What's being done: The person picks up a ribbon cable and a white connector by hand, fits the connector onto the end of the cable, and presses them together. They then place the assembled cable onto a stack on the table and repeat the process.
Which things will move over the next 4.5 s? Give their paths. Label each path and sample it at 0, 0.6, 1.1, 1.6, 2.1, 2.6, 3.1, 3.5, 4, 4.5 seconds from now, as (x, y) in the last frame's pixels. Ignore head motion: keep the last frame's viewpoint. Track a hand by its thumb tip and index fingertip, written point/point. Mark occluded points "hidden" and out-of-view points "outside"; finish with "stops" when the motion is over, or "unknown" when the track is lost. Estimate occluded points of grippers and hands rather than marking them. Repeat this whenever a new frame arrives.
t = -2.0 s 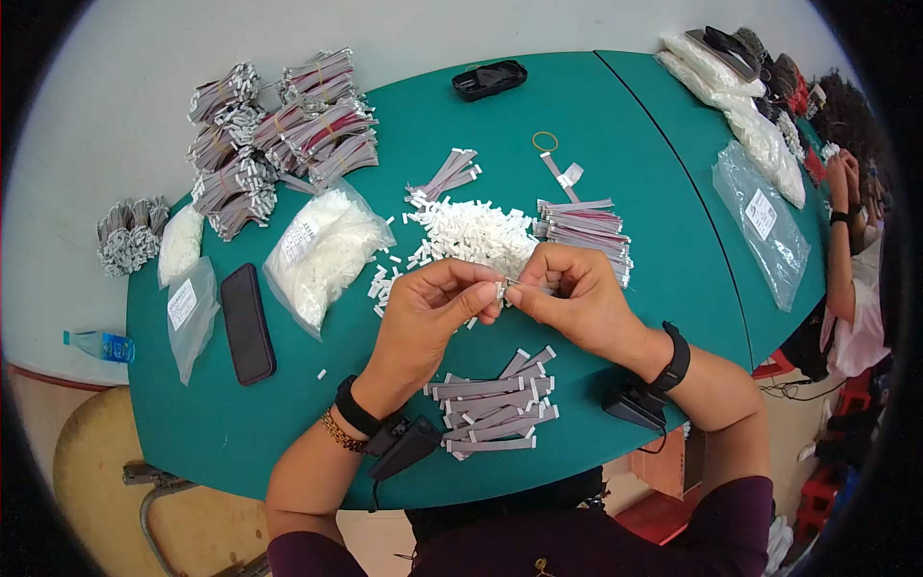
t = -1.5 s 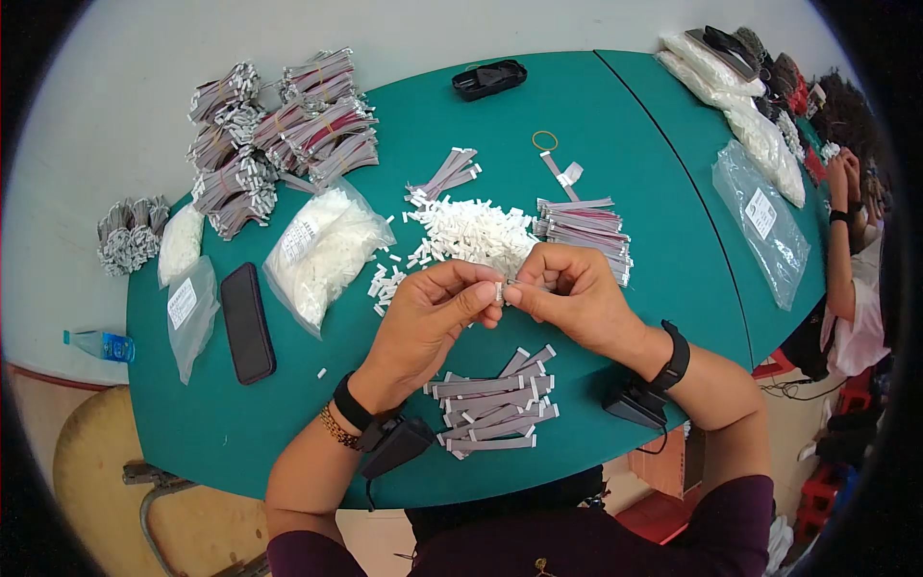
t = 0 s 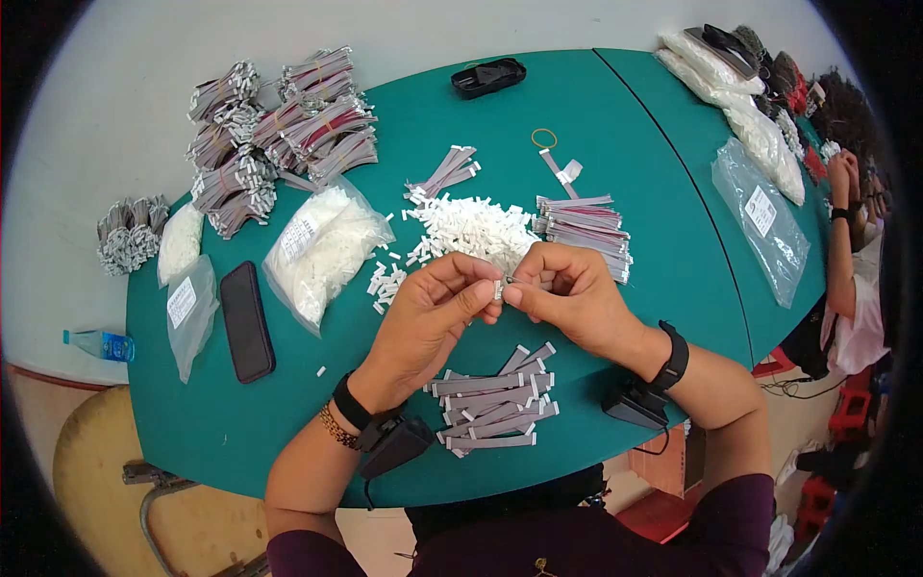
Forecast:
right hand: (509, 295)/(521, 299) (510, 299)/(517, 300) (511, 298)/(519, 304) (511, 298)/(523, 305) (507, 296)/(512, 300) (507, 299)/(511, 309) (505, 295)/(511, 307) (506, 293)/(511, 305) (504, 303)/(514, 320) (507, 297)/(515, 312)

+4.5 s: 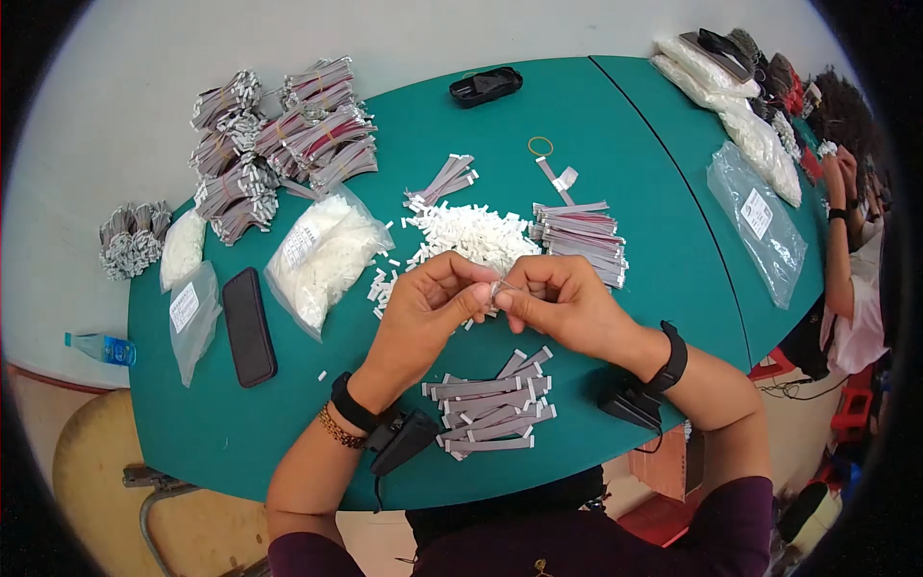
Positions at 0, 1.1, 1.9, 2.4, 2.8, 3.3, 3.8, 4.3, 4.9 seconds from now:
gray ribbon cable: (513, 290) (504, 299) (494, 290) (497, 294) (498, 295) (496, 298) (497, 299) (499, 291) (511, 318)
left hand: (488, 288)/(495, 281) (491, 296)/(486, 304) (482, 280)/(490, 275) (490, 289)/(491, 282) (487, 286)/(487, 279) (489, 287)/(488, 283) (489, 287)/(492, 282) (484, 282)/(492, 288) (480, 284)/(485, 299)
right hand: (503, 301)/(511, 316) (501, 305)/(510, 322) (507, 285)/(503, 288) (506, 284)/(501, 289) (510, 283)/(502, 286) (506, 286)/(502, 290) (505, 286)/(503, 291) (509, 278)/(508, 283) (503, 294)/(499, 304)

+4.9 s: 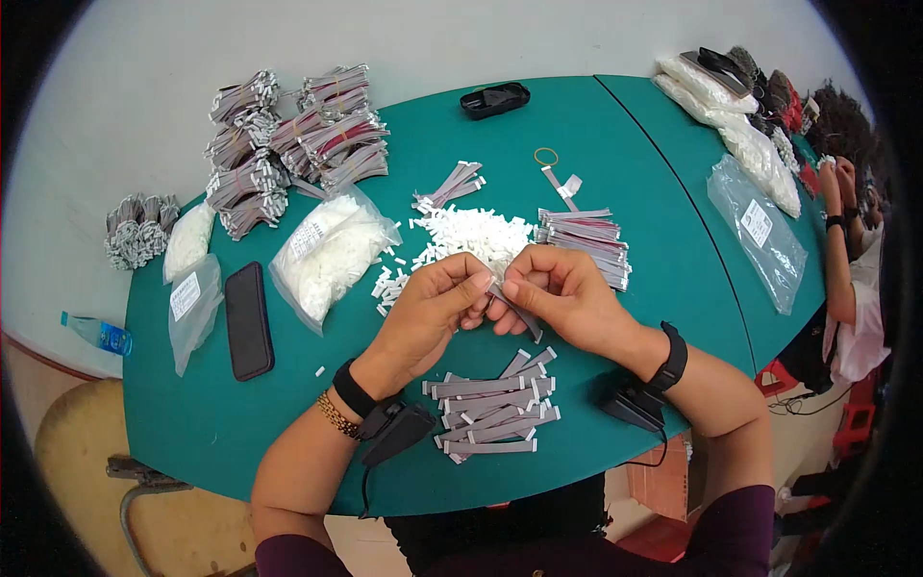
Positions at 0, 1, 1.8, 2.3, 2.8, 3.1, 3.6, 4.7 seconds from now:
gray ribbon cable: (516, 309) (516, 308) (516, 313) (520, 312) (515, 303) (506, 305) (493, 281) (485, 284)
left hand: (486, 274)/(490, 290) (489, 276)/(496, 293) (491, 276)/(496, 297) (499, 279)/(493, 298) (491, 275)/(483, 292) (497, 282)/(485, 298) (486, 269)/(480, 290) (469, 281)/(454, 301)

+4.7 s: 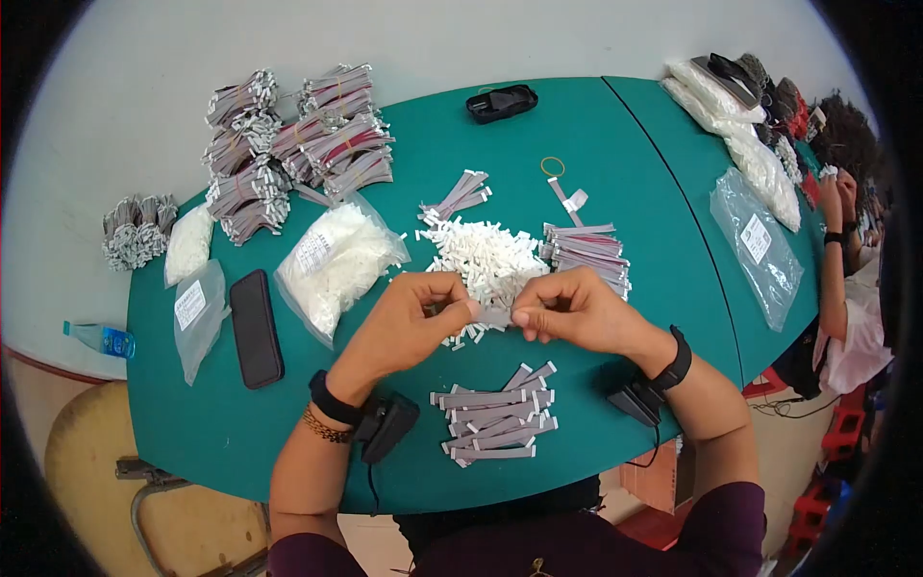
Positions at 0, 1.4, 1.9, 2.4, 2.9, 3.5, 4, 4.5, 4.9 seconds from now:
gray ribbon cable: (495, 314) (502, 392) stops
left hand: (478, 307)/(463, 325) (474, 316)/(471, 305) (485, 300)/(480, 289) (491, 299)/(496, 295) (489, 299)/(499, 294) stops
right hand: (516, 320)/(518, 333) (576, 253)/(579, 247) (590, 244)/(592, 239) (590, 257)/(592, 252) (590, 249)/(593, 247) (592, 248)/(594, 248) (589, 270)/(598, 266) (594, 262)/(600, 259) (591, 253)/(596, 247)

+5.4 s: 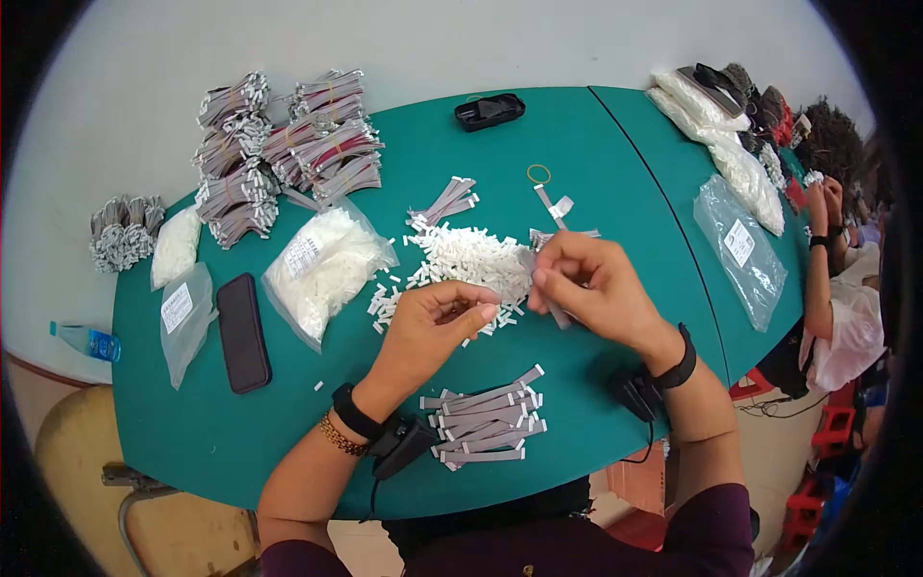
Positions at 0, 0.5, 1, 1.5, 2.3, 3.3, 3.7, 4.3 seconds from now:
gray ribbon cable: (547, 293) (510, 323) (512, 325) (516, 328) (509, 319) (505, 310) stops
left hand: (490, 311)/(497, 300) (485, 308)/(486, 303) (487, 308)/(488, 303) (489, 307)/(493, 305) (487, 306)/(493, 302) (484, 302)/(492, 300) stops
right hand: (540, 277)/(543, 282) (505, 308)/(500, 320) (502, 313)/(494, 332) (502, 320)/(496, 336) (506, 311)/(500, 330) (504, 307)/(498, 322) (509, 305)/(501, 318) (512, 307)/(505, 322)

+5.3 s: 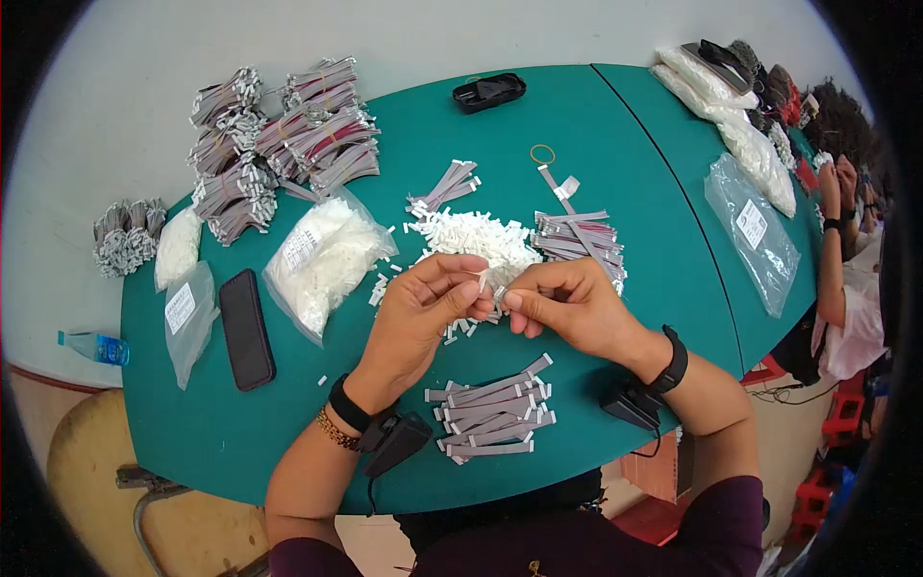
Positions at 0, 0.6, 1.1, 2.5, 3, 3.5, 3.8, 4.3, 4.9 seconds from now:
small white connector: (482, 281) (485, 293) (489, 299) (492, 302) stops
left hand: (473, 285)/(484, 276) (474, 291)/(487, 286) (478, 294)/(494, 289) (484, 299)/(497, 291) stops

